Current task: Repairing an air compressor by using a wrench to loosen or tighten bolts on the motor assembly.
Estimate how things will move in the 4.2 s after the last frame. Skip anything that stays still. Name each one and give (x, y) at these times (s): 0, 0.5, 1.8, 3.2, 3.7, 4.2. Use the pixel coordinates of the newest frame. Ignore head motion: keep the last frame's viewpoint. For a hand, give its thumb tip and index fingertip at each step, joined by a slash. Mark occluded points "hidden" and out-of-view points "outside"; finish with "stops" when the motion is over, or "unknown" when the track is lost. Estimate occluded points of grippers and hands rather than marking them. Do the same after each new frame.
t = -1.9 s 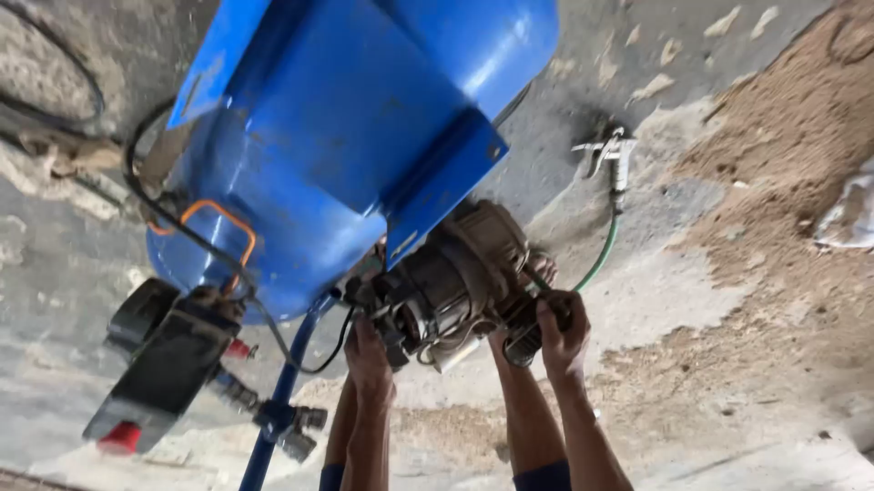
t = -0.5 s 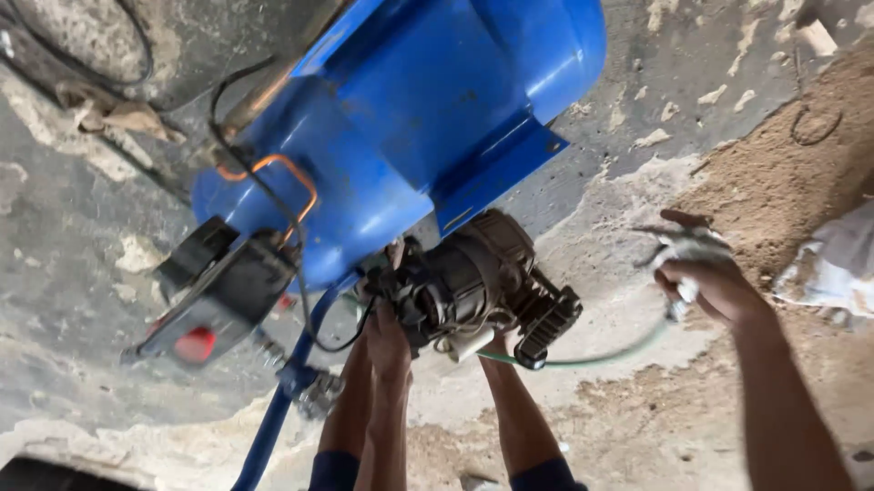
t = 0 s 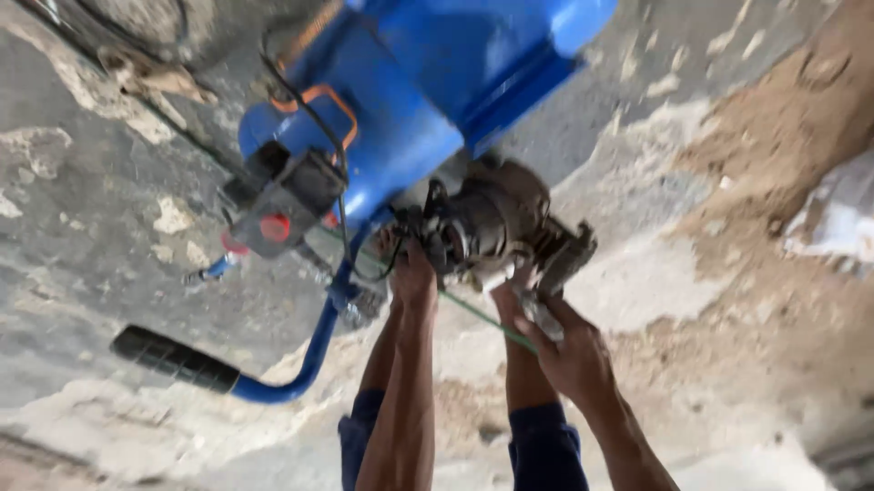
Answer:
silver air blow gun with green hose: (538, 314) (530, 283) (576, 261) (541, 291) (556, 268) (542, 282)
dark compressor motor and pump assembly: (489, 225) (482, 225) (501, 215) (506, 217) (491, 224) (488, 223)
left hand: (423, 255)/(415, 245) (408, 219)/(410, 224) (446, 240)/(437, 237) (458, 234)/(448, 236) (452, 240)/(440, 249) (452, 228)/(455, 227)
right hand: (523, 324)/(534, 297) (518, 292)/(536, 284) (564, 275)/(577, 285) (546, 298)/(563, 292) (568, 285)/(587, 273) (550, 285)/(573, 286)

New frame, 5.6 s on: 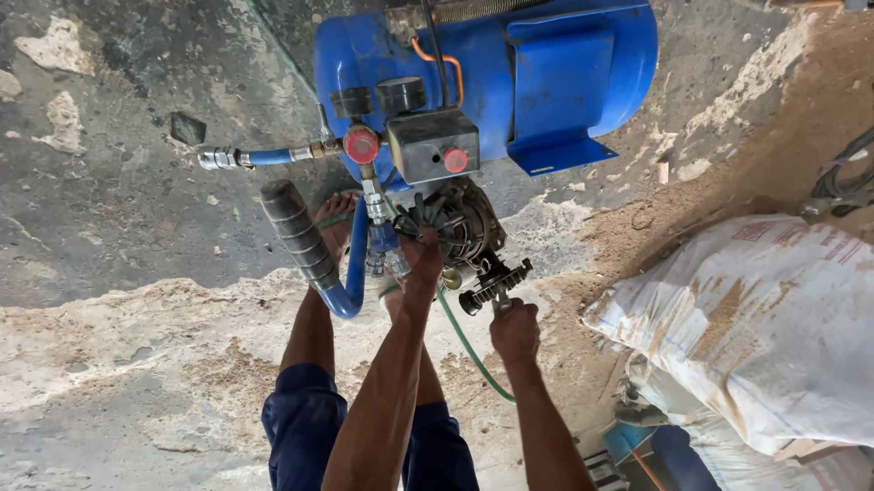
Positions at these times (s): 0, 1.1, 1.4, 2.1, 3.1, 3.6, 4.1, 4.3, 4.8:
silver air blow gun with green hose: (501, 300) (547, 266) (560, 254) (561, 215) (514, 183) (532, 200) (524, 182) (514, 184) hidden
dark compressor motor and pump assembly: (462, 229) (471, 231) (468, 225) (476, 211) (470, 214) (481, 206) (476, 218) (479, 216) (485, 219)
left hand: (431, 218)/(418, 214) (421, 238)/(415, 231) (420, 221)/(404, 238) (427, 216)/(418, 214) (430, 222)/(423, 228) (432, 215)/(428, 220) (430, 220)/(427, 227) (435, 219)/(431, 224) (439, 216)/(435, 225)
right hand: (498, 306)/(507, 310) (535, 267)/(541, 289) (548, 250)/(546, 286) (553, 207)/(549, 242) (501, 187)/(508, 199) (513, 201)/(525, 221) (509, 176)/(522, 200) (506, 179)/(515, 204) (503, 180)/(502, 185)

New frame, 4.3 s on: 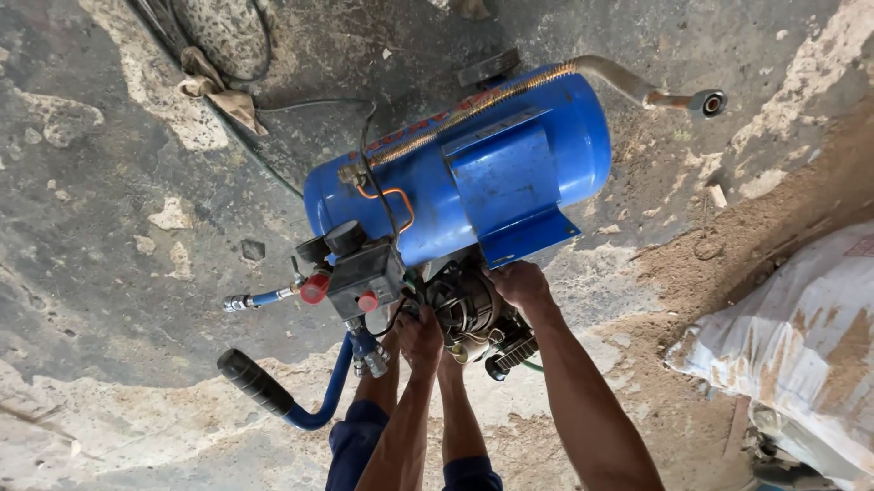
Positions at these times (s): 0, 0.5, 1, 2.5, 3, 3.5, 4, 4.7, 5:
silver air blow gun with green hose: (497, 270) hidden hidden (532, 265) (539, 297) (543, 284) (549, 292) (547, 277) (529, 280)
left hand: (425, 313)/(423, 317) (422, 315)/(422, 322) (425, 317)/(423, 316) (423, 330)/(417, 322) (419, 319)/(413, 309) (415, 317)/(409, 310) stops
right hand: (482, 271)/(505, 285) (489, 264)/(494, 265) (482, 278)/(490, 274) (518, 271)/(532, 284) (526, 301)/(533, 320) (534, 288)/(551, 303) (536, 295)/(542, 313) (534, 275)/(542, 298) (519, 280)/(535, 297)

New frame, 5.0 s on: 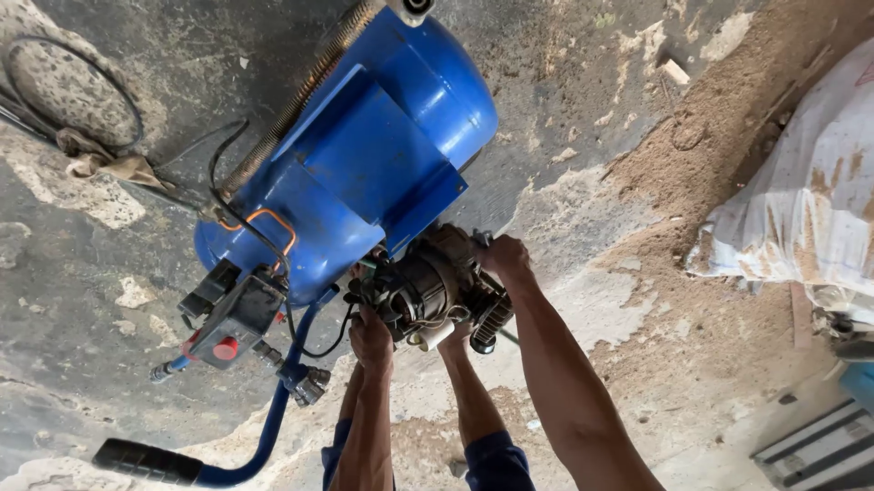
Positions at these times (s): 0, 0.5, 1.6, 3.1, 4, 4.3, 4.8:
silver air blow gun with green hose: (482, 241) (471, 226) (468, 221) (483, 244) (463, 213) (475, 233) (494, 256)
left hand: (375, 318)/(371, 310) (377, 311)/(371, 303) (373, 313)/(367, 307) (368, 313)/(361, 306) (364, 311)/(373, 319) (349, 295)/(356, 305) (347, 290)/(356, 298)
right hand: (469, 246)/(497, 256) (460, 236)/(484, 254) (469, 234)/(484, 239) (470, 255)/(503, 259) (465, 225)/(484, 229) (459, 253)/(491, 256) (480, 270)/(513, 274)

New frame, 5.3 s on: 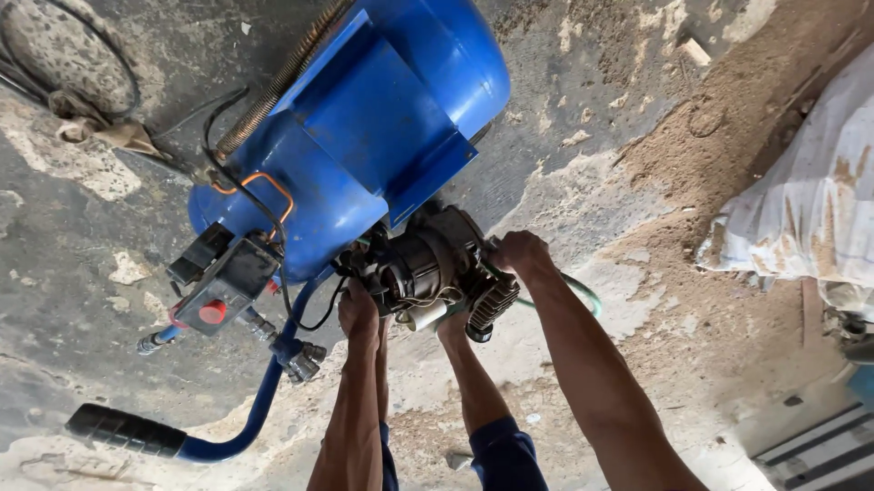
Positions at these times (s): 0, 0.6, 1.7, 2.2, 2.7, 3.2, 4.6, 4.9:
silver air blow gun with green hose: (492, 247) (495, 264) (501, 306) (480, 350) (513, 362) (550, 341) (443, 370) (467, 316)
left hand: (361, 289)/(355, 286) (358, 277)/(364, 293) stops
right hand: (492, 257)/(511, 254) (481, 274)/(514, 282) (483, 318)/(512, 332) (470, 356)/(490, 349) (497, 360)/(514, 371) (538, 336)/(526, 359) (417, 380)/(430, 368) (444, 320)/(466, 323)

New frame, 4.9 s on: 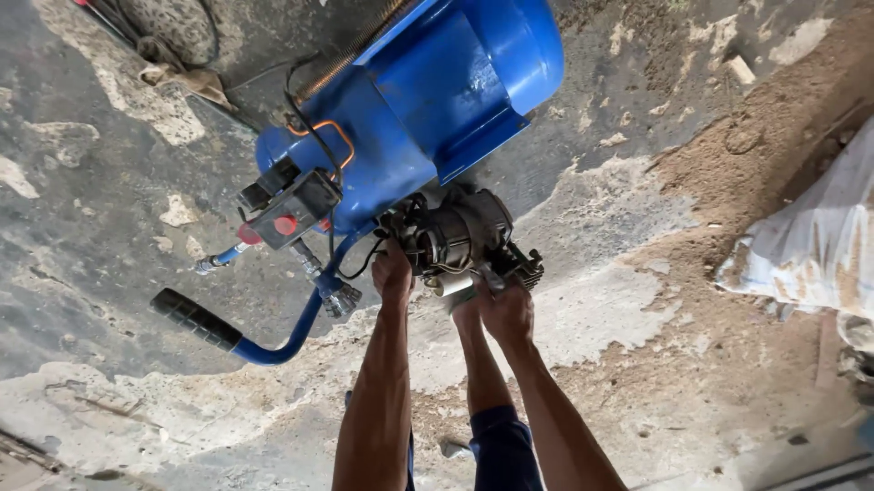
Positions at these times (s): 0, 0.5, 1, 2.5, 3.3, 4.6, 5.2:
silver air blow gun with green hose: (492, 280) (463, 288) (457, 289) (437, 290) (433, 291) (481, 269) (473, 192)
left hand: (389, 239)/(395, 260) (397, 241)/(398, 257) (395, 241)/(395, 259) (395, 239)/(400, 258) (391, 243)/(395, 260) (396, 253)/(394, 252) (401, 260)/(399, 260)
right hand: (471, 279)/(489, 287) (437, 287)/(452, 297) (443, 292)/(461, 299) (441, 290)/(452, 285) (438, 287)/(450, 275) (470, 277)/(489, 272) (466, 200)/(484, 211)

